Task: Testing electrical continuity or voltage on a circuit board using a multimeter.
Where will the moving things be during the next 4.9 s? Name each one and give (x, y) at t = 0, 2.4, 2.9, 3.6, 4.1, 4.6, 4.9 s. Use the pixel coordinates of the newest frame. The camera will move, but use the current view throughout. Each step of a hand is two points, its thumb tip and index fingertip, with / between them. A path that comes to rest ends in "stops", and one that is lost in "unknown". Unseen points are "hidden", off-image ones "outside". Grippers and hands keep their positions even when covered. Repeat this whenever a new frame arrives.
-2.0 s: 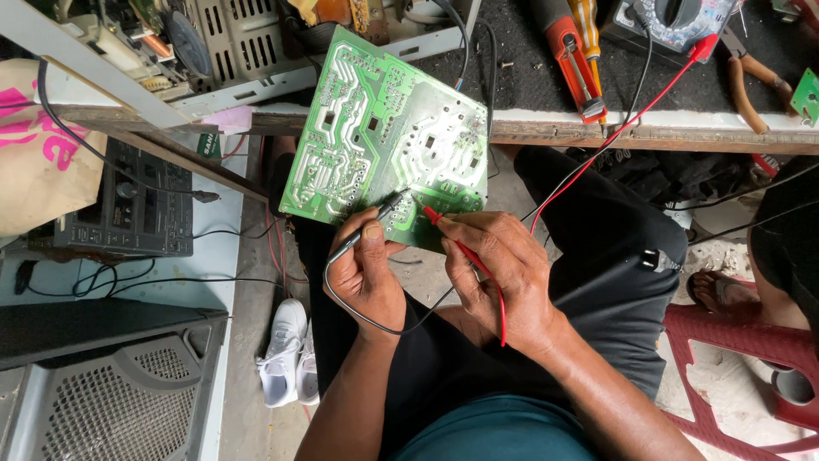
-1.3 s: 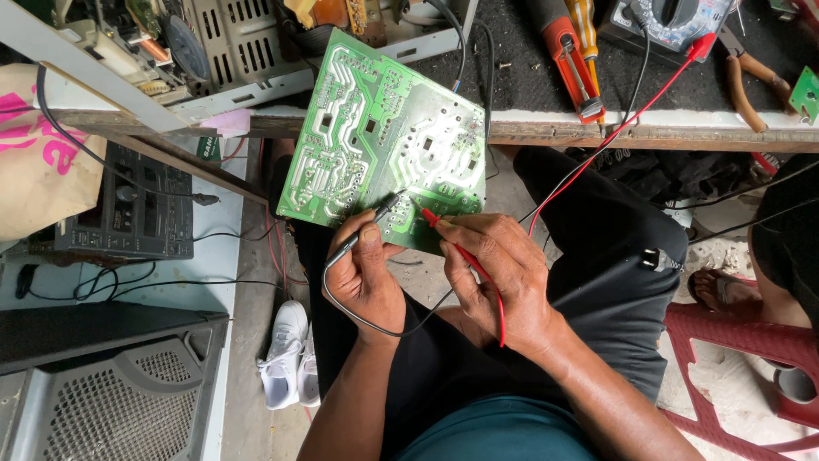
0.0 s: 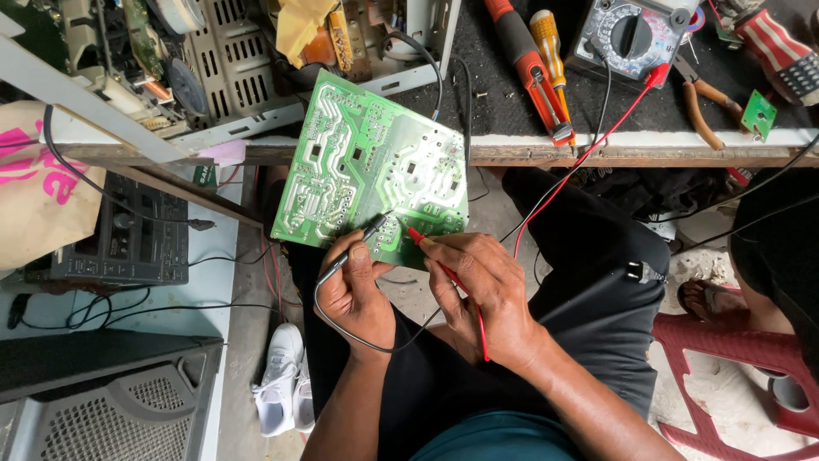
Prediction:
red multimeter probe: (439, 260) hidden hidden (438, 382) (446, 327) (451, 294) (458, 293)

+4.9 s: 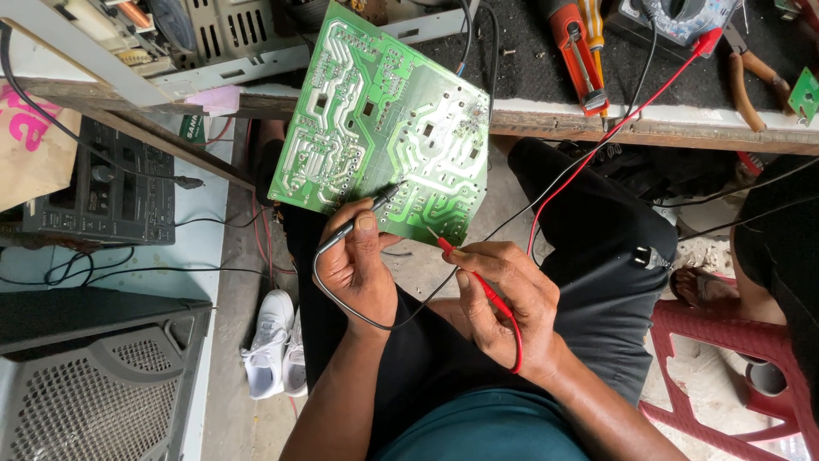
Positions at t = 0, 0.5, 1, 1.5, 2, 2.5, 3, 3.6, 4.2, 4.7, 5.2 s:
red multimeter probe: (471, 271) (485, 261) (495, 257) (529, 247) (522, 250) (520, 251) (523, 249) (522, 251) stops
right hand: (462, 272)/(450, 260) (476, 263)/(467, 250) (483, 255)/(477, 242) (516, 237)/(513, 228) (508, 241)/(506, 239) (502, 243)/(497, 240) (508, 242)/(503, 244) (504, 244)/(500, 245) stops

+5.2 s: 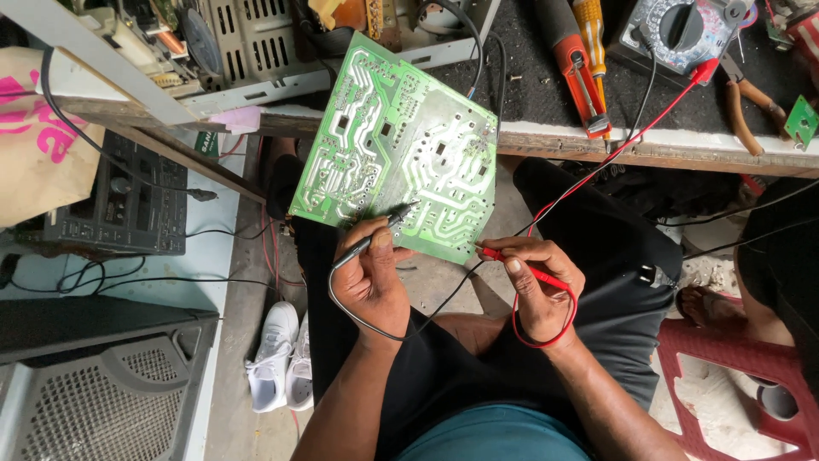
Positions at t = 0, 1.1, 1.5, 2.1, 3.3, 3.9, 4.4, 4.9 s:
red multimeter probe: (522, 266) (598, 363) (596, 360) (593, 358) (467, 272) (448, 253) stops
right hand: (504, 260)/(504, 257) (578, 393)/(574, 358) (590, 384)/(573, 357) (588, 382)/(570, 358) (451, 272)/(447, 247) (426, 248)/(425, 225) (436, 247)/(429, 222) (434, 250)/(427, 227)

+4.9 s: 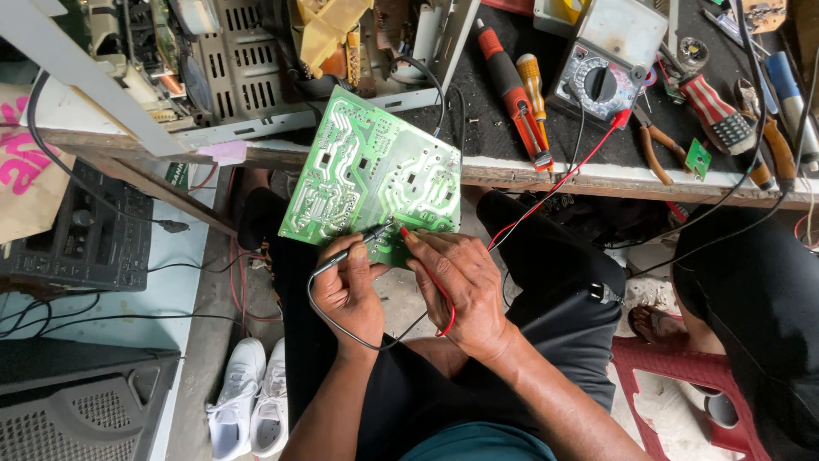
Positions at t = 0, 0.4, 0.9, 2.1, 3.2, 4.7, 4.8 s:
red multimeter probe: (425, 265) (428, 269) (475, 335) (520, 356) stops
right hand: (410, 260)/(404, 240) (412, 268)/(403, 248) (468, 344)/(454, 331) (512, 363)/(500, 347) stops

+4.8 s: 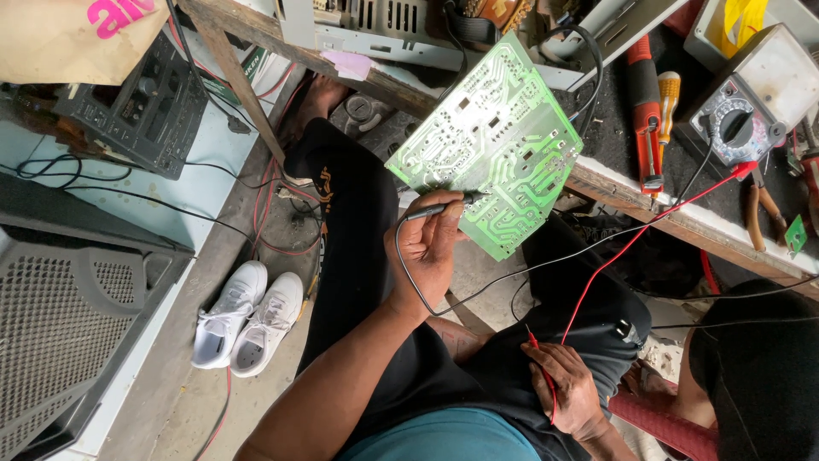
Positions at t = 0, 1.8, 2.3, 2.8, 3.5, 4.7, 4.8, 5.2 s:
large green circuit board: (486, 146) (488, 160) (487, 156) (492, 150) (495, 150) (478, 152) (474, 151) (464, 151)
black multimeter probe: (443, 205) (440, 205) (439, 205) (446, 204) (450, 203) (435, 194) (432, 193) (425, 189)
red multimeter probe: (541, 362) hidden (550, 362) (558, 366) stops
left hand: (456, 213)/(460, 199) (453, 210)/(459, 196) (451, 211)/(454, 200) (455, 209)/(455, 198) (456, 211)/(457, 199) (440, 197)/(439, 189) (434, 192)/(432, 186) (427, 187)/(429, 182)

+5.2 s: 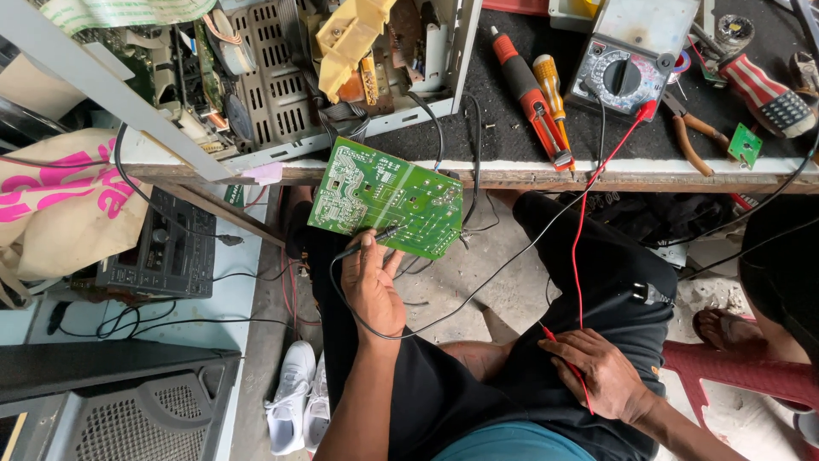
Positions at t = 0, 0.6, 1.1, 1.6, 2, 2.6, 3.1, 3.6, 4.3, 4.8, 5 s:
large green circuit board: (388, 200) (404, 191) stops
black multimeter probe: (367, 243) (398, 252) (405, 249) stops
red multimeter probe: (563, 356) (564, 341) (511, 198) (512, 188) stops
left hand: (366, 242)/(370, 236) (399, 258)/(402, 248) (410, 254)/(408, 243) (416, 249)/(411, 237) stops
right hand: (551, 361)/(540, 343) (555, 341)/(539, 327) (500, 191)/(495, 175) (501, 179)/(492, 164) (504, 175)/(495, 167) (502, 181)/(493, 169) (506, 177)/(496, 165) stops

